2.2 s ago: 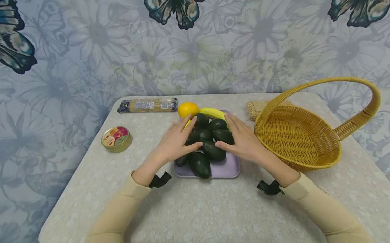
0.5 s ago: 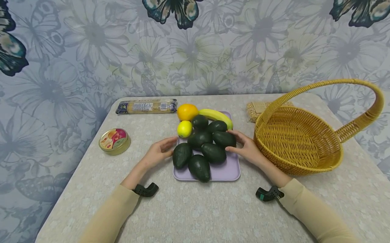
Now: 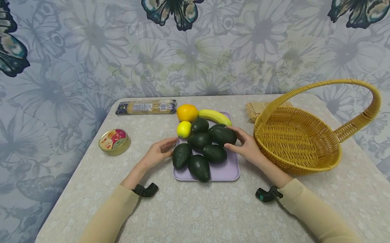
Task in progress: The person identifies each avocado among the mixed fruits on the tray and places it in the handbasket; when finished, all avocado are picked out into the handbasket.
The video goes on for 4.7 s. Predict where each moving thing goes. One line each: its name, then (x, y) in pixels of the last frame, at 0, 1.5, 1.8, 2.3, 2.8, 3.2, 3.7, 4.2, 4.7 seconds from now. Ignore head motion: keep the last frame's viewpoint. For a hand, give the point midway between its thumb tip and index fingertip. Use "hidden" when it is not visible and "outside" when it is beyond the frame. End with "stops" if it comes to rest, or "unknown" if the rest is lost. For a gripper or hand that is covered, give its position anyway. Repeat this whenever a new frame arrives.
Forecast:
dark green avocado: (222, 136) (281, 146) (280, 148) (281, 149) (276, 147) stops
right hand: (221, 136) (276, 147) (274, 149) (275, 150) (281, 142) (244, 147) (216, 151) (213, 153) (212, 153)

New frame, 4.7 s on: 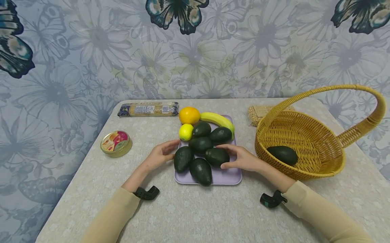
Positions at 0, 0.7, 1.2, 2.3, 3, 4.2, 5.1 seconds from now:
dark green avocado: (217, 157) (249, 145) (304, 138) (310, 162) stops
right hand: (214, 157) (245, 145) (298, 138) (302, 161) (303, 149) (201, 166) (197, 167)

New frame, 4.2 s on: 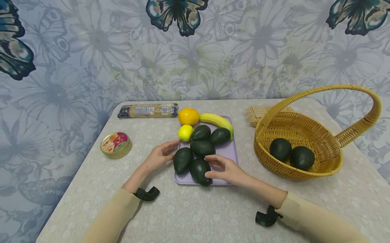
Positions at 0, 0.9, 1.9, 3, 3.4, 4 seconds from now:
dark green avocado: (200, 171) (203, 169) (284, 147) (276, 134) stops
right hand: (201, 166) (197, 167) (276, 145) (268, 138) (223, 138) (198, 145)

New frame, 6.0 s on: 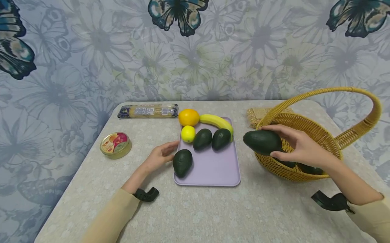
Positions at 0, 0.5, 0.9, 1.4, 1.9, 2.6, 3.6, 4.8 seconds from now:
dark green avocado: (263, 142) (295, 146) (296, 147) (294, 147) (290, 150) hidden (291, 151) (291, 151)
dark green avocado: (182, 163) (182, 163) (182, 163) (182, 163) (182, 163) (182, 163) (184, 164) (209, 164)
right hand: (262, 141) (292, 146) (293, 147) (290, 147) (288, 150) (246, 144) (175, 160) (202, 162)

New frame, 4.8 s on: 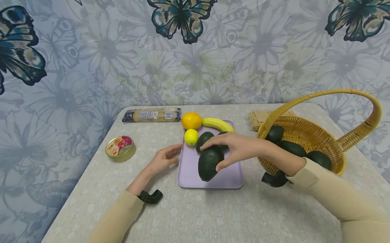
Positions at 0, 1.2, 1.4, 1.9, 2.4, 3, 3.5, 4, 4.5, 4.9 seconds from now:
dark green avocado: (210, 163) (317, 160) (312, 162) (308, 166) stops
dark green avocado: (224, 138) (224, 138) (224, 138) (224, 138) (224, 138) (224, 138) (223, 142) (222, 145) (221, 149) (224, 145)
right hand: (204, 159) (310, 153) (305, 159) (301, 159) (252, 138) (220, 125) (218, 130) (216, 138) (215, 144) (219, 141)

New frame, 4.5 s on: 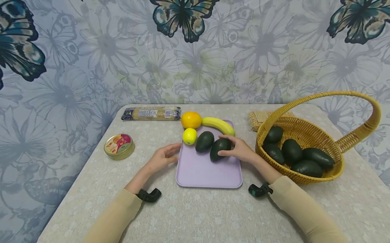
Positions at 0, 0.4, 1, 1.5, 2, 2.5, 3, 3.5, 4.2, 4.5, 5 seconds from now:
dark green avocado: (220, 149) (224, 145) (286, 144) (298, 155) (296, 158) (292, 159) stops
dark green avocado: (205, 142) (205, 142) (205, 142) (205, 142) (205, 142) (205, 142) (205, 142) (204, 141) (205, 142) (204, 140) (220, 120)
right hand: (214, 144) (219, 141) (280, 140) (292, 151) (285, 156) (287, 146) (217, 129) (197, 133) (199, 139) (199, 136) (219, 117)

